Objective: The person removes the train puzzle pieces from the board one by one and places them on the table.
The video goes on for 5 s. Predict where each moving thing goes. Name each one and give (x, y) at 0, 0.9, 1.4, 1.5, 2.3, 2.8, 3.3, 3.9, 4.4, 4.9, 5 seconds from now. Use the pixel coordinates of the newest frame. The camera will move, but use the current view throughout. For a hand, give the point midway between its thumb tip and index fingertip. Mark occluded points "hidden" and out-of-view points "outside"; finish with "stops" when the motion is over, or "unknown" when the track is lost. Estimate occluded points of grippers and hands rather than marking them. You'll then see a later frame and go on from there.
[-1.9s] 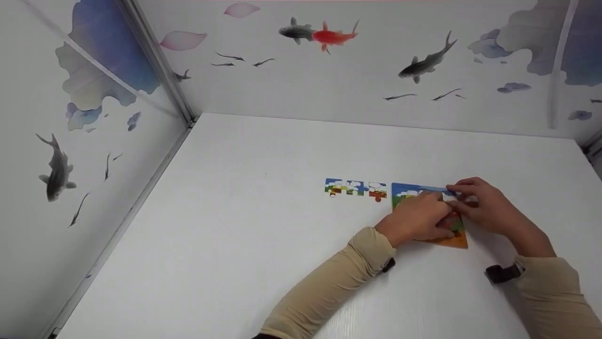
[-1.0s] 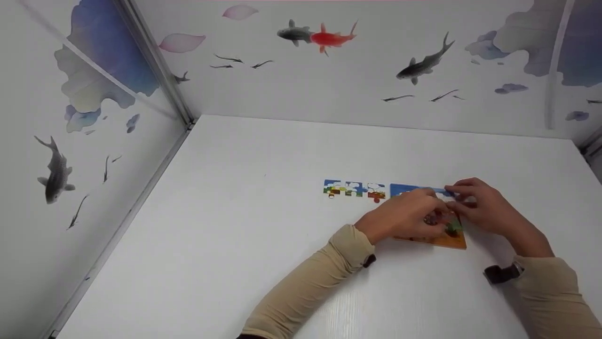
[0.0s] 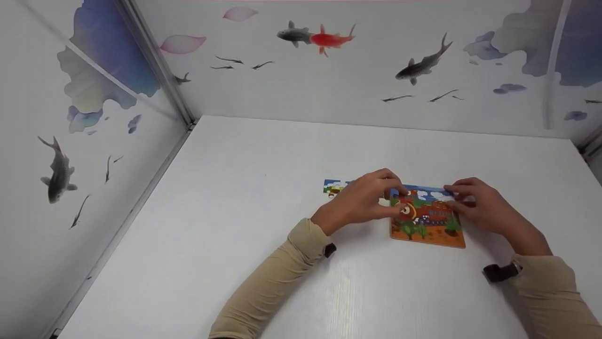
red and green puzzle piece with train rear: (401, 197) (379, 206) (378, 209) (378, 209) (378, 209) hidden hidden hidden hidden hidden hidden
left hand: (408, 203) (379, 208) (377, 211) (377, 211) (379, 210) (392, 211) (408, 215) (420, 210) (425, 213) (426, 209) (426, 208)

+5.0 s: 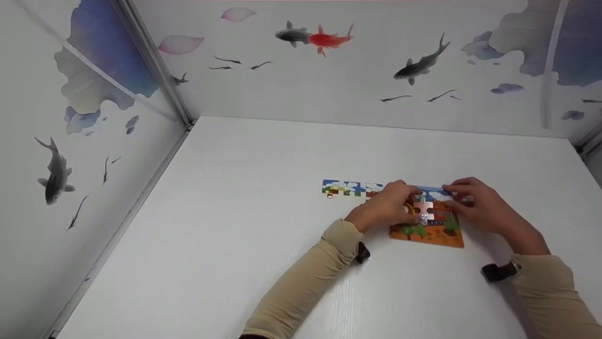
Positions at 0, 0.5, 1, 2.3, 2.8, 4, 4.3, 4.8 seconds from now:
red puzzle piece with train body and wheel: (424, 210) (424, 212) (424, 211) (403, 184) (379, 178) (351, 202) stops
left hand: (424, 208) (425, 209) (425, 210) (403, 189) (378, 182) (350, 204) (351, 208) (350, 209)

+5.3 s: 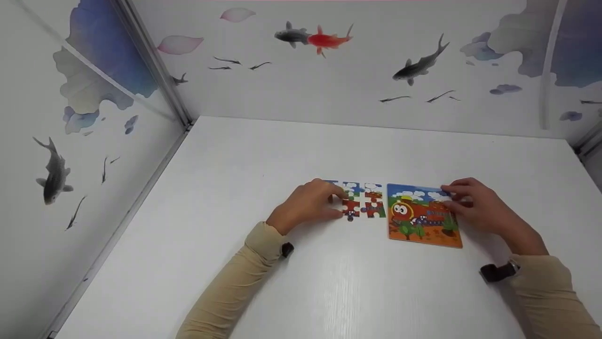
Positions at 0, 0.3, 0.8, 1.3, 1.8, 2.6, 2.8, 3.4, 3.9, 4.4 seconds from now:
left hand: (349, 207) (353, 209) (352, 209) (367, 207) (385, 213) (409, 212) stops

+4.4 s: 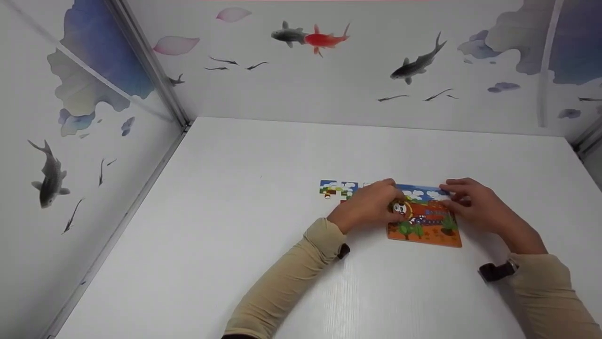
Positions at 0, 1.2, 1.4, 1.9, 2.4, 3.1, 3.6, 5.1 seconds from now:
puzzle piece with train face: (401, 208) (392, 196) (384, 194) (367, 188) (347, 189) (336, 195) (330, 198) (326, 205)
left hand: (408, 215) (396, 200) (389, 197) (372, 191) (352, 192) (343, 198) (336, 202) (331, 209)

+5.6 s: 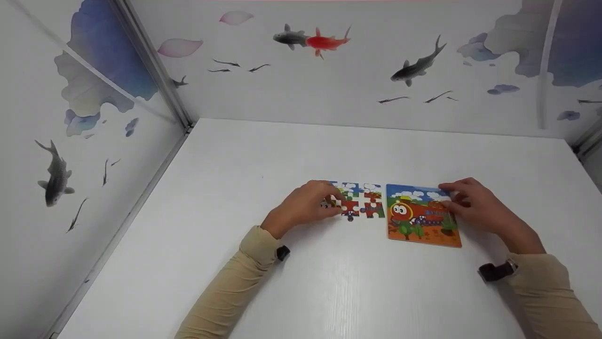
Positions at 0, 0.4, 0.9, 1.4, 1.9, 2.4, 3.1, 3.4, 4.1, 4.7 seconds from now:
left hand: (348, 209) (365, 214) (393, 223) (412, 234) (430, 236) (441, 238) (443, 236) (445, 234) (446, 233) (445, 229)

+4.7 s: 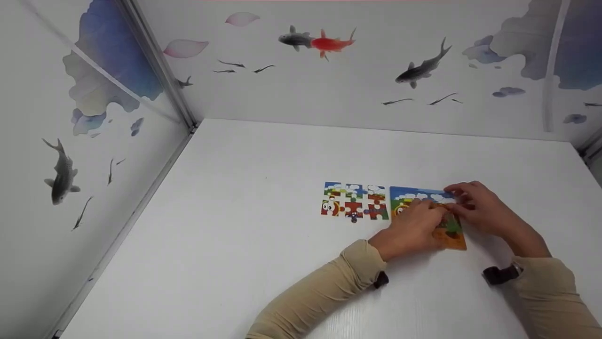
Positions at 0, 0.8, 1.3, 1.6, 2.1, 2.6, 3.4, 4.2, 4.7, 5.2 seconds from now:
orange corner puzzle piece with cactus: (451, 234) (451, 234) (451, 233) (451, 232) (450, 227) (428, 205) (388, 209) (381, 229) stops
left hand: (450, 232) (450, 234) (450, 231) (451, 232) (454, 226) (427, 206) (388, 210) (381, 230) (378, 234) (379, 234)

